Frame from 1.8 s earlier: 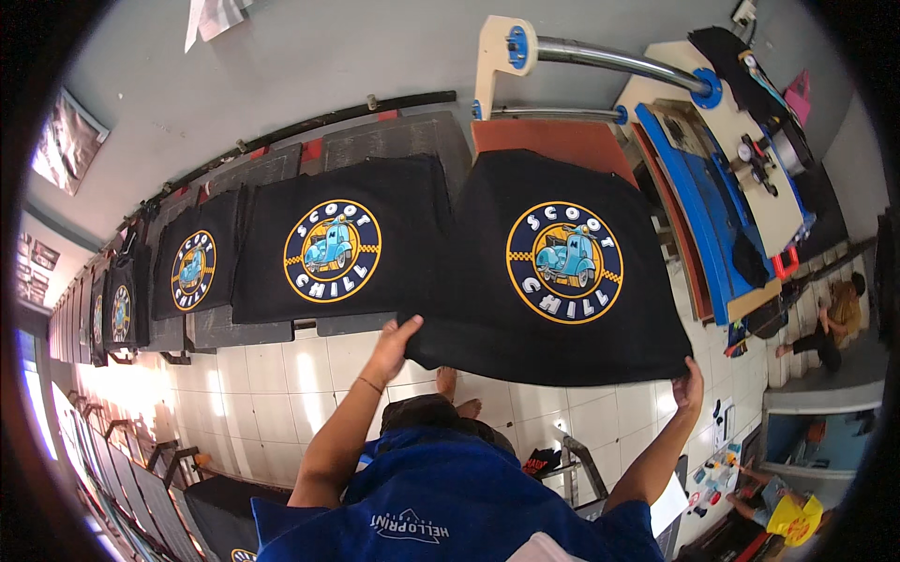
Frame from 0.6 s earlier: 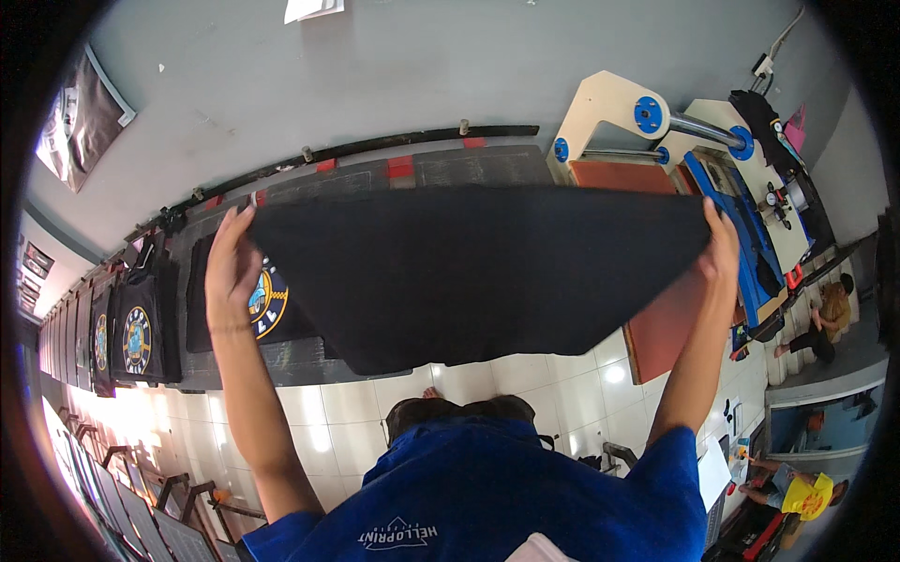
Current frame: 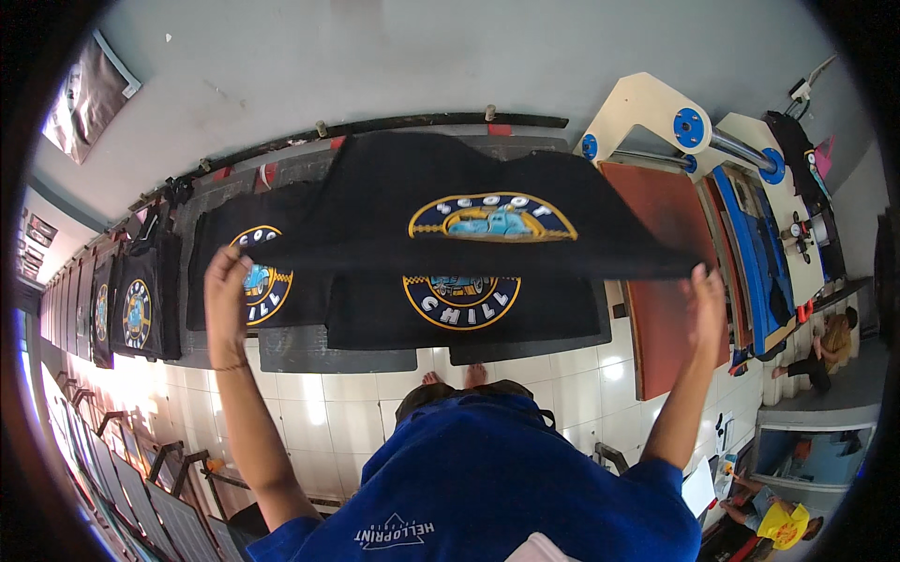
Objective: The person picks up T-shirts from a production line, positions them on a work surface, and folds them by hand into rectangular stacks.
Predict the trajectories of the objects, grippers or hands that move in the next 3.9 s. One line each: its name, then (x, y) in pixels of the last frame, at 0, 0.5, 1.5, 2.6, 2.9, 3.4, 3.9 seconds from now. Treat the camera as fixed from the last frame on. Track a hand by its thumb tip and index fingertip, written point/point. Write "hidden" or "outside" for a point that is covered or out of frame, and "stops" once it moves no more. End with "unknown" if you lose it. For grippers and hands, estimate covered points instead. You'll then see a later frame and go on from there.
black T-shirt with scooter logo: (485, 218) (468, 267) (468, 264) (464, 263) (465, 266) (465, 265) (505, 330)
left hand: (246, 260)/(246, 253) (318, 340)/(315, 342) (358, 192)/(350, 194) (315, 338)/(314, 348) (318, 339)/(315, 351) (330, 337)/(329, 342) (177, 284)/(194, 263)
right hand: (702, 265)/(697, 260) (610, 321)/(605, 323) (568, 188)/(574, 190) (605, 322)/(606, 327) (604, 329)/(604, 333) (592, 322)/(596, 326) (707, 333)/(714, 319)

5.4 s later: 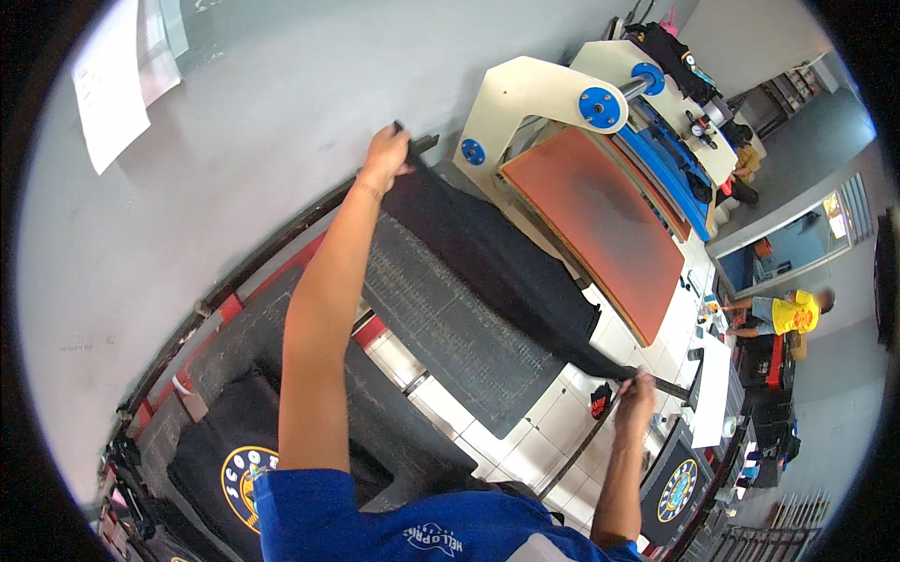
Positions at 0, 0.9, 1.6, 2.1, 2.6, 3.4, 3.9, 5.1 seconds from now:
black T-shirt with scooter logo: (495, 267) (462, 302) (438, 285) (503, 329) (646, 492) (677, 534) (599, 524) (638, 520)
left hand: (407, 130)/(408, 134) (321, 241)/(317, 242) (326, 247)/(329, 253) (365, 180)/(360, 171) (761, 314)/(750, 303) (732, 452)/(722, 455) (689, 414)/(681, 418) (691, 339)/(686, 337)
right hand: (645, 371)/(638, 371) (517, 452)/(513, 449) (492, 437)/(485, 429) (595, 462)/(586, 454) outside outside outside (722, 446)/(730, 446)

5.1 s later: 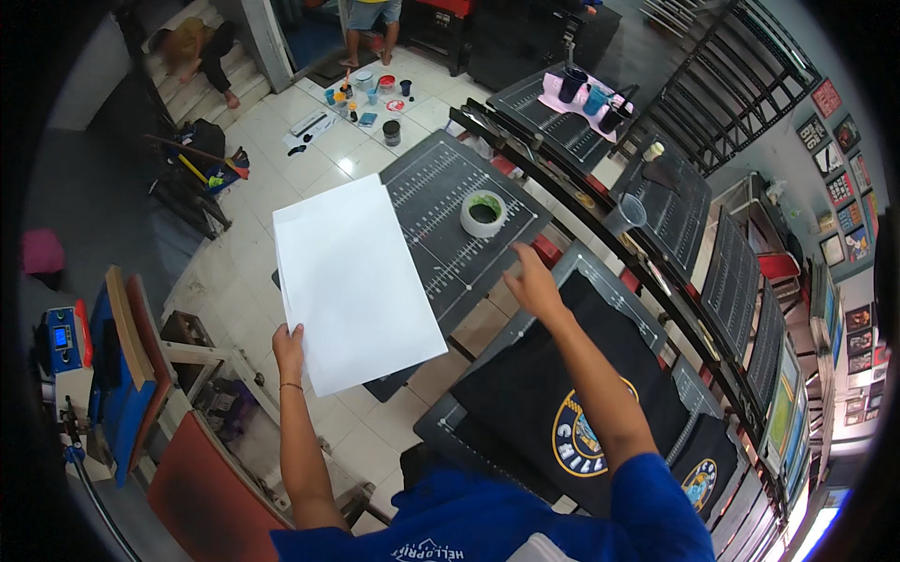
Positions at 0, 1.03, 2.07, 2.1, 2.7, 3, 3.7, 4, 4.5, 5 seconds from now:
black T-shirt with scooter logo: (570, 407) (570, 407) (570, 407) (570, 407) (570, 407) (580, 406) (582, 412) (622, 396) (699, 378) (591, 406)
white paper sheets: (356, 285) (381, 287) (390, 275) (392, 273) (401, 279) stops
roll of tape: (484, 214) (515, 257) (422, 251) (422, 249) (416, 263) stops
left hand: (298, 326)/(297, 330) (297, 336)/(304, 337) (291, 293)/(294, 297) (292, 289)/(295, 292) (444, 341)/(437, 322) (452, 355)/(434, 348) (448, 368)/(440, 364) (524, 293)/(527, 287) (568, 263)/(569, 248) (446, 375)/(436, 361)
right hand: (506, 273)/(514, 244) (519, 285)/(525, 270) (428, 280)/(429, 268) (425, 276)/(427, 264) (603, 497)/(612, 491) (605, 515)/(603, 518) (615, 513)/(612, 509) (697, 466)/(693, 469) (736, 485)/(733, 483) (627, 504)/(624, 504)

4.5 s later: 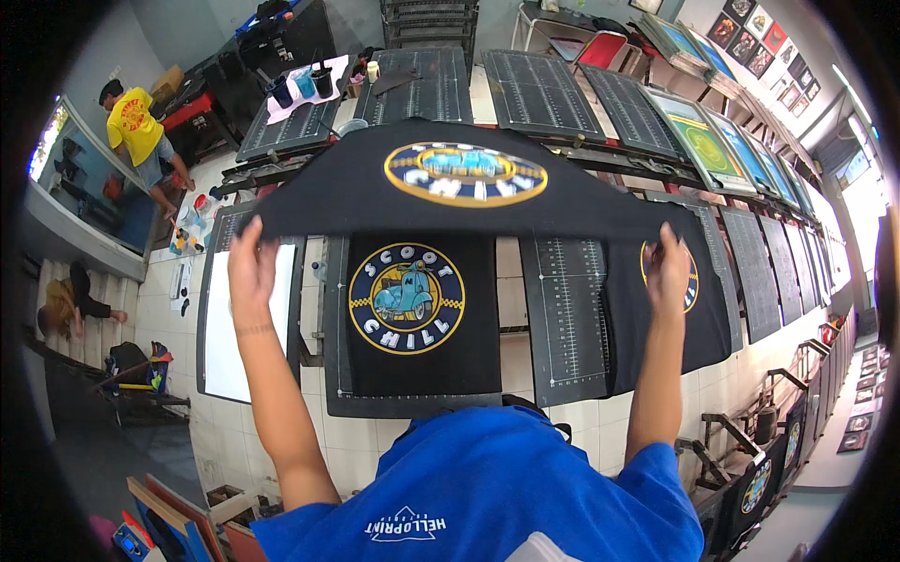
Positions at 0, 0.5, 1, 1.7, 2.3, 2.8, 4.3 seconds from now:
black T-shirt with scooter logo: (464, 180) (455, 288) (457, 294) (466, 294) hidden hidden hidden
left hand: (255, 219)/(257, 210) (323, 358)/(314, 354) (418, 322)/(399, 298) (484, 340)/(467, 316) (635, 356)/(641, 332) (723, 424)/(733, 420) outside
right hand: (666, 227)/(663, 228) (598, 337)/(596, 339) (606, 364)/(606, 361) (586, 476)/(580, 478) (632, 471)/(626, 472) (660, 525)/(656, 525) outside

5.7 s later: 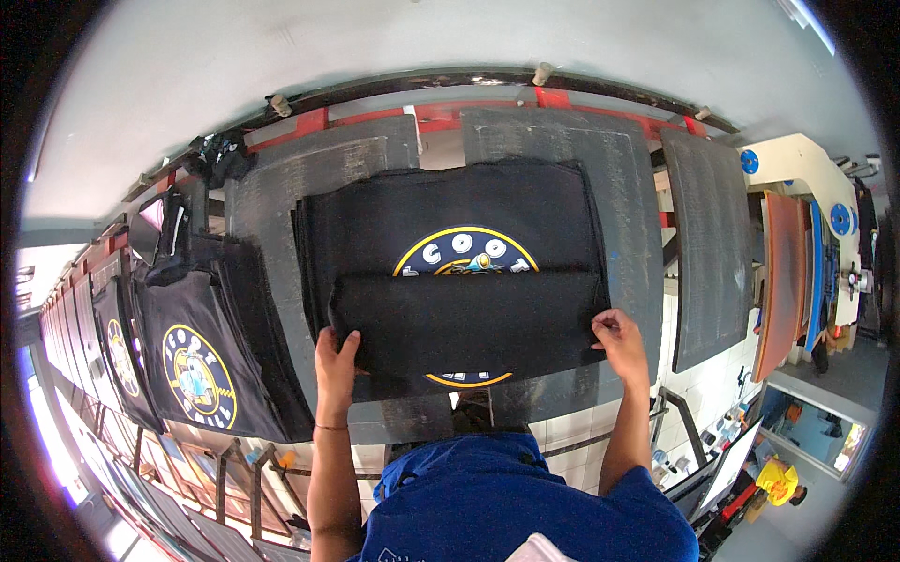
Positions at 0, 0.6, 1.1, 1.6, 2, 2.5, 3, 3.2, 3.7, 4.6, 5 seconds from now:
black T-shirt with scooter logo: (467, 316) (462, 307) (462, 307) (473, 316) (472, 306) (468, 291) (468, 291) (468, 291) (467, 287) (465, 294) (458, 295)
left hand: (351, 336)/(343, 323) (401, 189)/(387, 153) (353, 197)/(334, 166) (354, 342)/(338, 335) (336, 291)/(338, 296) (360, 226)/(358, 222) (352, 224)/(331, 203) (344, 209)/(331, 187) (389, 163)/(388, 159) (405, 336)/(406, 325) (393, 292)/(393, 279)
right hand: (593, 327)/(596, 322) (510, 166)/(523, 137) (504, 217)/(502, 181) (586, 312)/(598, 309) (601, 262)/(595, 265) (584, 204)/(583, 199) (487, 262)/(479, 228) (592, 146)/(605, 134) (521, 165)/(524, 152) (534, 319)/(543, 312) (484, 318)/(499, 279)

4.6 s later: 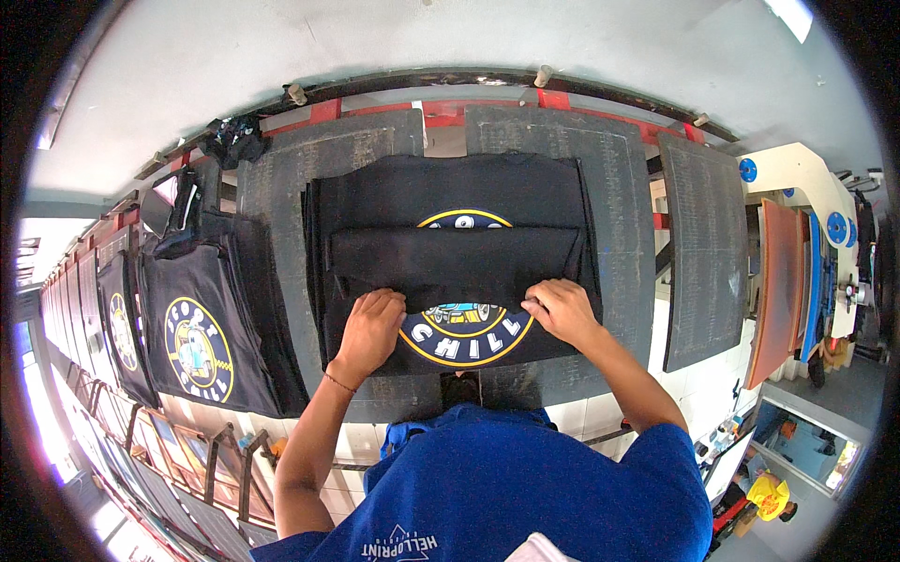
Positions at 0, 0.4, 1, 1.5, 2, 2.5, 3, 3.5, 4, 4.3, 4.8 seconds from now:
black T-shirt with scooter logo: (461, 281) (454, 281) (460, 283) (464, 282) (464, 277) (463, 277) (464, 310) stops
left hand: (400, 315)/(402, 304) (392, 272)/(393, 261) (389, 242)/(391, 223) (449, 232)/(442, 204) (359, 232)/(346, 216) (347, 247)/(332, 247) (359, 344)/(340, 330) (352, 228)/(327, 211) (315, 195)/(303, 189) (377, 173)/(374, 153) (393, 192)/(391, 178)
right hand: (525, 306)/(534, 300) (477, 303)/(493, 266) (583, 235)/(582, 223) (495, 242)/(491, 213) (580, 204)/(586, 191) (571, 252)/(580, 252) (582, 323)/(588, 314) (547, 235)/(562, 210) (547, 198)/(561, 173) (537, 180)/(549, 154) (533, 187)/(533, 176)

